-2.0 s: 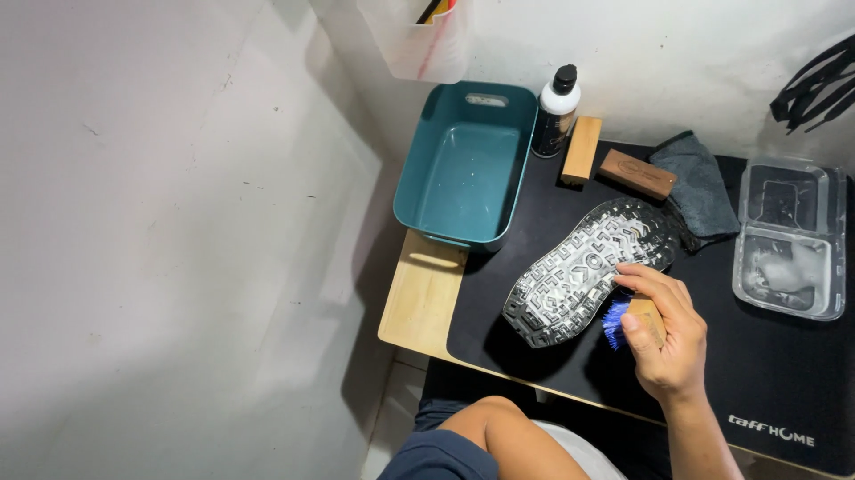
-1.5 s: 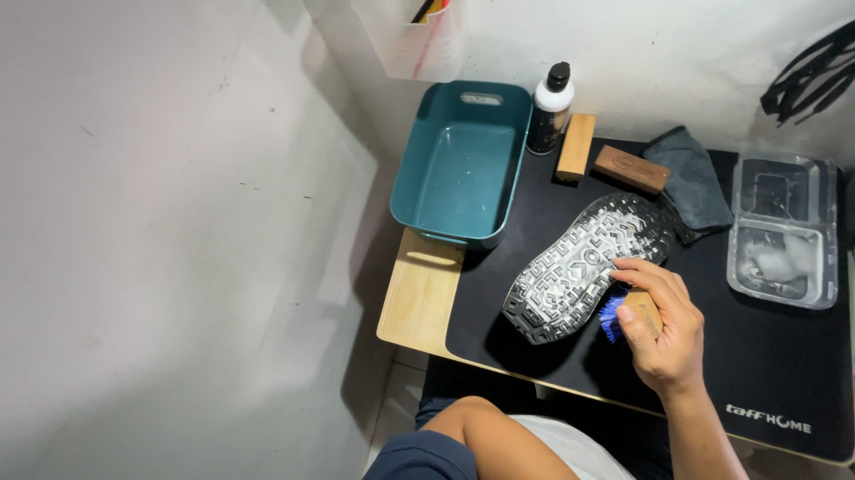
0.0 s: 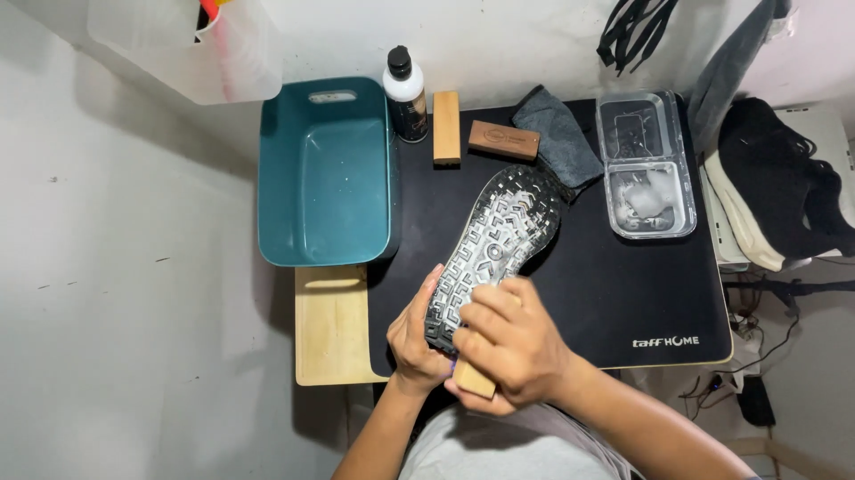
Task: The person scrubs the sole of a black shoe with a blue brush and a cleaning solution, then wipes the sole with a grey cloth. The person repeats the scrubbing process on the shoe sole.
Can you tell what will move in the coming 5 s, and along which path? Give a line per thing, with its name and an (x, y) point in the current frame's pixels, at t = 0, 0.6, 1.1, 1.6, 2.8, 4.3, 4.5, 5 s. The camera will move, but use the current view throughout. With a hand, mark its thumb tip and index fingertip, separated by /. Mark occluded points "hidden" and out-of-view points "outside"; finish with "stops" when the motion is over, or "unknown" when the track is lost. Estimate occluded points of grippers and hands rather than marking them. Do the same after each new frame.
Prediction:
wooden brush with blue bristles: (481, 363) (511, 311) (525, 272) (538, 254) (500, 350) (515, 252) (475, 360) (457, 382)
left hand: (466, 344)/(430, 282) (487, 351)/(435, 286) (488, 331)/(434, 283) (490, 339)/(435, 285) (457, 344)/(431, 286) (488, 330)/(430, 287) (451, 334)/(433, 286) (453, 319)/(428, 285)
right hand: (457, 371)/(471, 326) (485, 331)/(496, 298) (493, 303)/(508, 271) (507, 268)/(525, 241) (479, 380)/(479, 337) (480, 285)/(494, 248) (458, 395)/(459, 347) (437, 414)/(441, 364)

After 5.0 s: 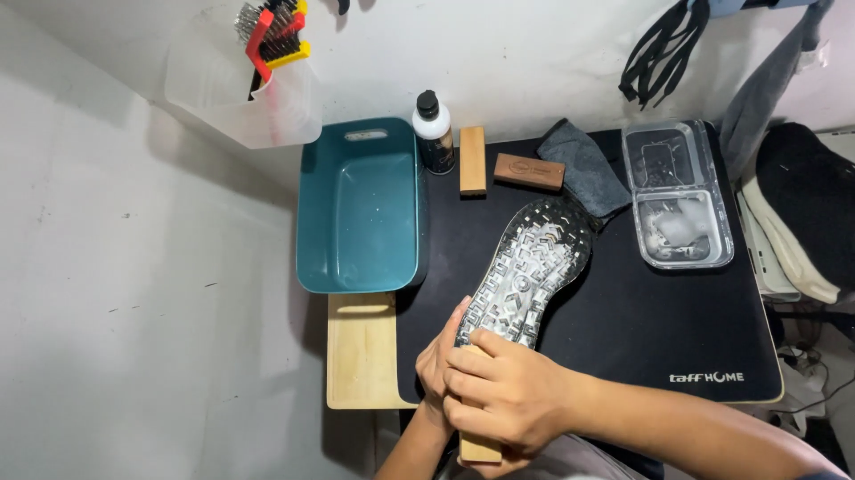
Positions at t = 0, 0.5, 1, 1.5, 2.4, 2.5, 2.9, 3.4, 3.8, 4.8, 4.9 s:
black shoe with soapy treaded sole: (521, 285) (519, 285) (523, 284) (526, 283) (508, 307) (513, 305) (510, 305) (516, 299) (514, 299) (531, 277) (527, 287)
wooden brush with blue bristles: (481, 411) (476, 390) (489, 391) (498, 364) (515, 274) (506, 280) (519, 266) (508, 286) (511, 277) (495, 339) (489, 402)
left hand: (478, 348)/(454, 313) (510, 356)/(454, 308) stops
right hand: (461, 443)/(465, 392) (458, 411)/(464, 372) (472, 410)/(475, 381) (474, 394)/(483, 360) (488, 315)/(496, 272) (483, 314)/(493, 268) (491, 295)/(502, 256) (486, 320)/(492, 275) (485, 314)/(491, 275) (476, 365)/(474, 320) (472, 426)/(457, 381)

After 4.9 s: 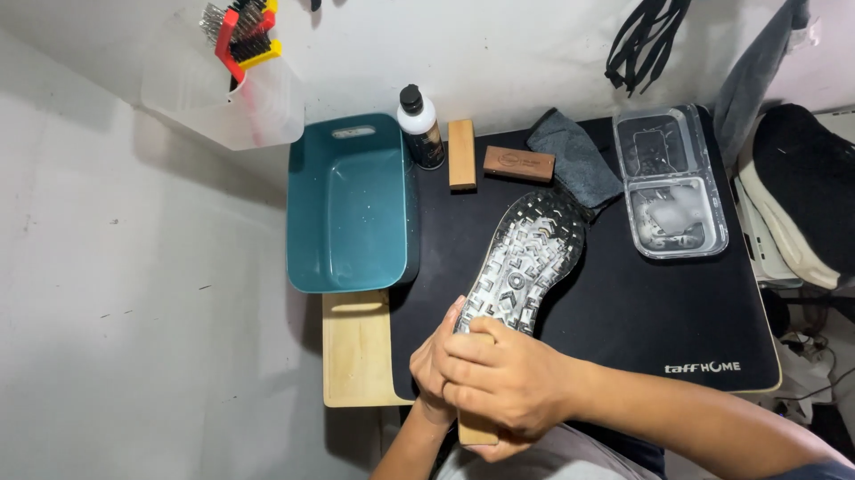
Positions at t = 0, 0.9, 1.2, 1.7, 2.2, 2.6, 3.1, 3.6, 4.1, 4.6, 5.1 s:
wooden brush with blue bristles: (477, 397) (482, 402) (499, 300) (491, 363) (495, 403) (501, 385) (504, 395) (520, 347) (536, 323) (541, 291) (532, 313)
left hand: (503, 356)/(455, 314) (465, 348)/(451, 313) (473, 351)/(455, 315) (477, 347)/(450, 310) (470, 368)/(453, 314) (482, 378)/(455, 314) (478, 366)/(454, 314) (493, 373)/(455, 317) (499, 365)/(455, 315) (506, 372)/(453, 316) (509, 366)/(452, 314)
right hand: (459, 422)/(445, 378) (472, 437)/(454, 391) (479, 337)/(478, 296) (474, 395)/(472, 349) (479, 436)/(479, 392) (487, 416)/(481, 369) (490, 430)/(483, 389) (504, 382)/(498, 346) (518, 352)/(519, 322) (520, 328)/(524, 288) (509, 350)/(526, 282)

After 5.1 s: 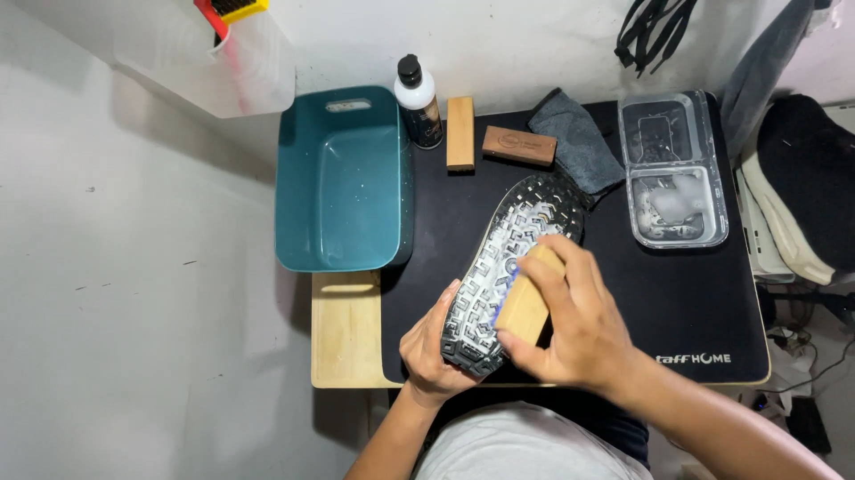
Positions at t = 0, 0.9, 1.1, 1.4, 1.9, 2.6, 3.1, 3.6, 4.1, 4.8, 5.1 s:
wooden brush with blue bristles: (528, 297) (501, 339) (520, 274) (527, 264) (528, 287) (548, 242) (554, 264) (558, 264) (543, 266) (529, 311) (508, 367)
left hand: (501, 351)/(445, 296) (492, 360)/(450, 305) (493, 370)/(450, 307) (495, 379)/(450, 306) (485, 355)/(450, 301) (500, 361)/(449, 302) (520, 357)/(448, 297) (509, 352)/(447, 290) (503, 350)/(454, 291) (498, 347)/(450, 289) (495, 349)/(449, 291)
right hand: (502, 335)/(523, 265) (489, 388)/(482, 314) (492, 328)/(502, 261) (497, 322)/(502, 259) (501, 341)/(510, 273) (526, 287)/(532, 231) (594, 283)/(543, 242) (597, 275)/(548, 246) (507, 320)/(526, 258) (504, 365)/(510, 303) (495, 401)/(491, 341)

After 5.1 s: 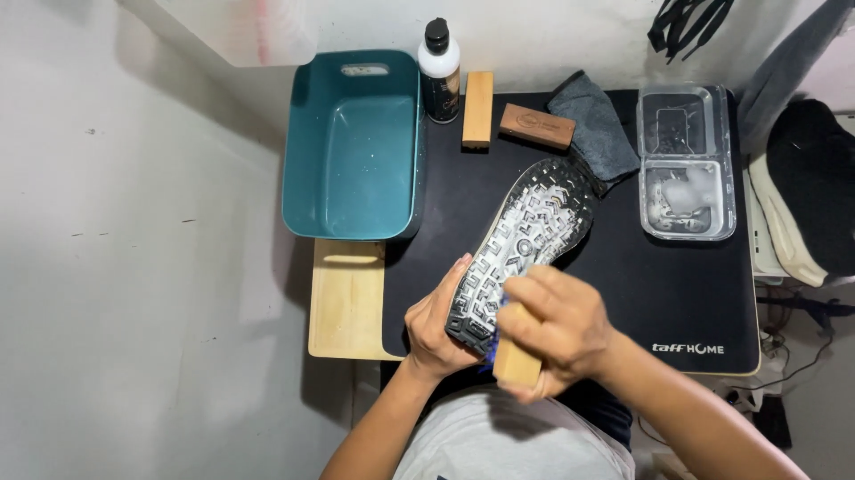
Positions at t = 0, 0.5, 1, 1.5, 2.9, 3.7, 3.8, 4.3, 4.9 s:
wooden brush with blue bristles: (518, 344) (557, 258) (529, 324) (522, 350) (519, 349) (510, 352) (533, 301) (548, 255) (517, 314)
right hand: (504, 376)/(502, 318) (519, 304)/(540, 250) (508, 360)/(517, 297) (509, 384)/(507, 317) (506, 379)/(510, 313) (492, 382)/(494, 319) (505, 345)/(510, 289) (519, 300)/(531, 242) (500, 342)/(499, 288)

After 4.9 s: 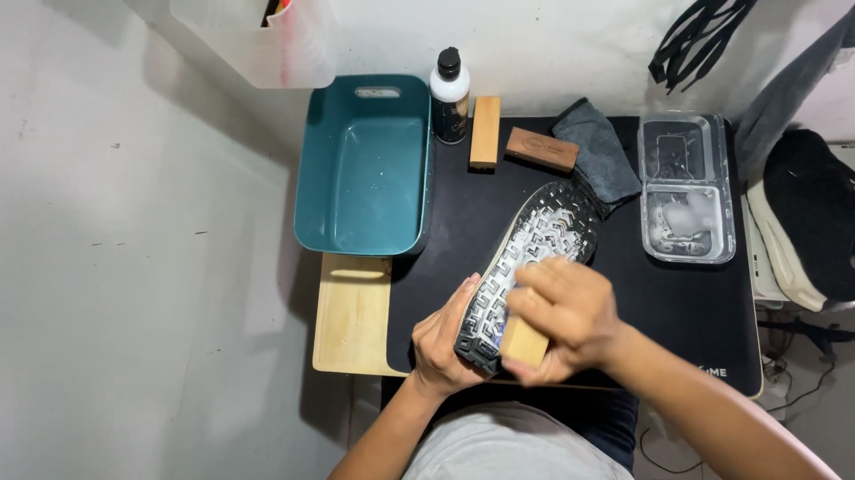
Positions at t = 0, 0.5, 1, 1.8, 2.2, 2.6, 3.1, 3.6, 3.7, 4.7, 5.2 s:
black shoe with soapy treaded sole: (521, 268) (513, 273) (514, 275) (528, 270) (527, 268) (528, 277) (536, 268) (539, 269) (535, 269) (532, 276) (538, 266)
wooden brush with blue bristles: (526, 328) (549, 250) (531, 272) (512, 314) (491, 325) (508, 292) (492, 377) (507, 379) (517, 313) (539, 289) (537, 396)
left hand: (516, 349)/(472, 284) (515, 357)/(467, 285) (500, 351)/(468, 284) (495, 347)/(469, 287) (496, 340)/(469, 288) (505, 357)/(473, 288) (504, 345)/(473, 284) (490, 338)/(475, 289) (508, 350)/(475, 288) stops
right hand: (509, 355)/(509, 302) (515, 289)/(532, 242) (506, 294)/(522, 252) (493, 338)/(501, 283) (472, 346)/(481, 285) (486, 317)/(498, 260) (478, 404)/(472, 326) (497, 406)/(481, 341) (500, 356)/(490, 291) (520, 319)/(525, 266) (536, 422)/(516, 350)

